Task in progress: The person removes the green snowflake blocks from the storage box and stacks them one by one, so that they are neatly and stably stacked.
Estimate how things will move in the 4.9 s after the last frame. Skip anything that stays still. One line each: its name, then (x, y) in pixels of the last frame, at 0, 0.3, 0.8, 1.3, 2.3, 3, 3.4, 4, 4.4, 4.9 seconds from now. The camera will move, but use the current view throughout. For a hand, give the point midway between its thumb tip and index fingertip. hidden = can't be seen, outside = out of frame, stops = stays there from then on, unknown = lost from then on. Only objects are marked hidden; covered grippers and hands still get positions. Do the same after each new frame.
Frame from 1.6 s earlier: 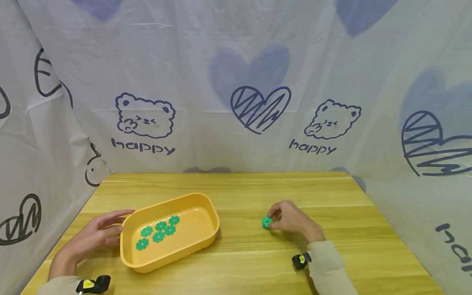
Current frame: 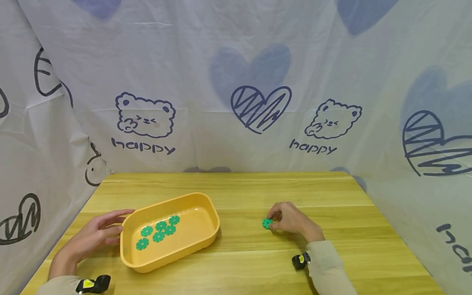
green snowflake block: (170, 230) (170, 230) (170, 230) (170, 230) (170, 230) (170, 230) (170, 231) (173, 235) (174, 238) (179, 233)
right hand: (264, 219) (264, 219) (264, 219) (263, 218) (213, 211) (181, 222) (174, 227) (174, 229) (177, 233) (180, 229)

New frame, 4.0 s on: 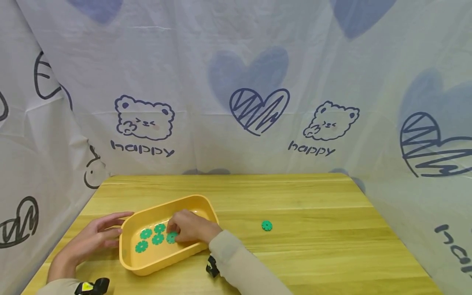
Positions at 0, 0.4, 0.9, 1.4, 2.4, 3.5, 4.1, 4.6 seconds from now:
green snowflake block: (172, 238) (173, 240) (178, 235) (189, 225) (233, 217) (265, 222) stops
right hand: (173, 232) (176, 235) (180, 231) (191, 222) (231, 214) (263, 218) stops

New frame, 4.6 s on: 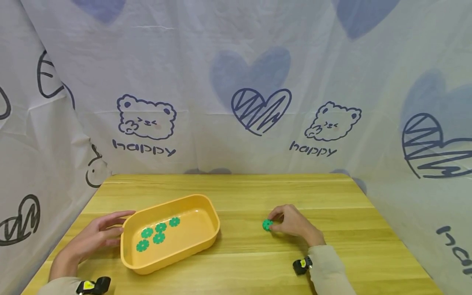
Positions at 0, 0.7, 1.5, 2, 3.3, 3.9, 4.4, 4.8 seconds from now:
right hand: (265, 221) (264, 221) (264, 220) (264, 220) (186, 217) (177, 224) stops

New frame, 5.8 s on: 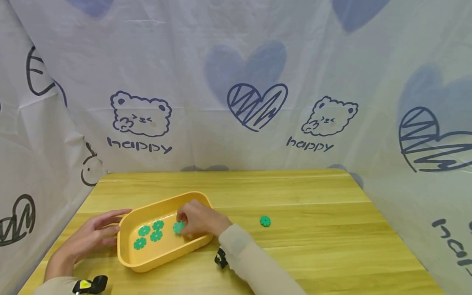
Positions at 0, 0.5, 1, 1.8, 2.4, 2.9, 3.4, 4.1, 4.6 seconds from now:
green snowflake block: (179, 227) (192, 218) (216, 213) (254, 213) (265, 217) stops
right hand: (181, 224) (194, 216) (217, 211) (253, 212) (264, 215) stops

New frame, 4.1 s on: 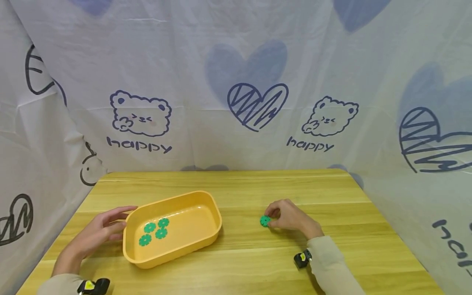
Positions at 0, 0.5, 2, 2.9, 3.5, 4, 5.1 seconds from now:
green snowflake block: (161, 234) (161, 234) (161, 234) (161, 234) (163, 237) (166, 238) (193, 219)
right hand: (262, 218) (262, 217) (190, 214) (166, 228) (164, 232) (169, 232) (197, 215)

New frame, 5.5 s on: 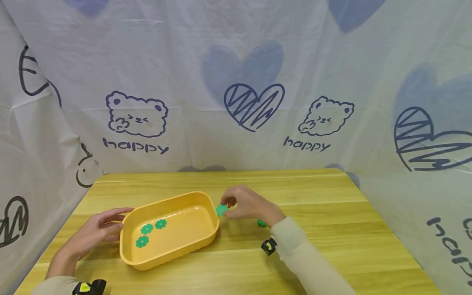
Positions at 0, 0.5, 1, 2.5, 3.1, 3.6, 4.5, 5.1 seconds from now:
green snowflake block: (221, 211) (251, 209) (261, 214) (263, 220) stops
right hand: (222, 207) (249, 207) (259, 212) (260, 216) (260, 217) (260, 216) (214, 205) (182, 213)

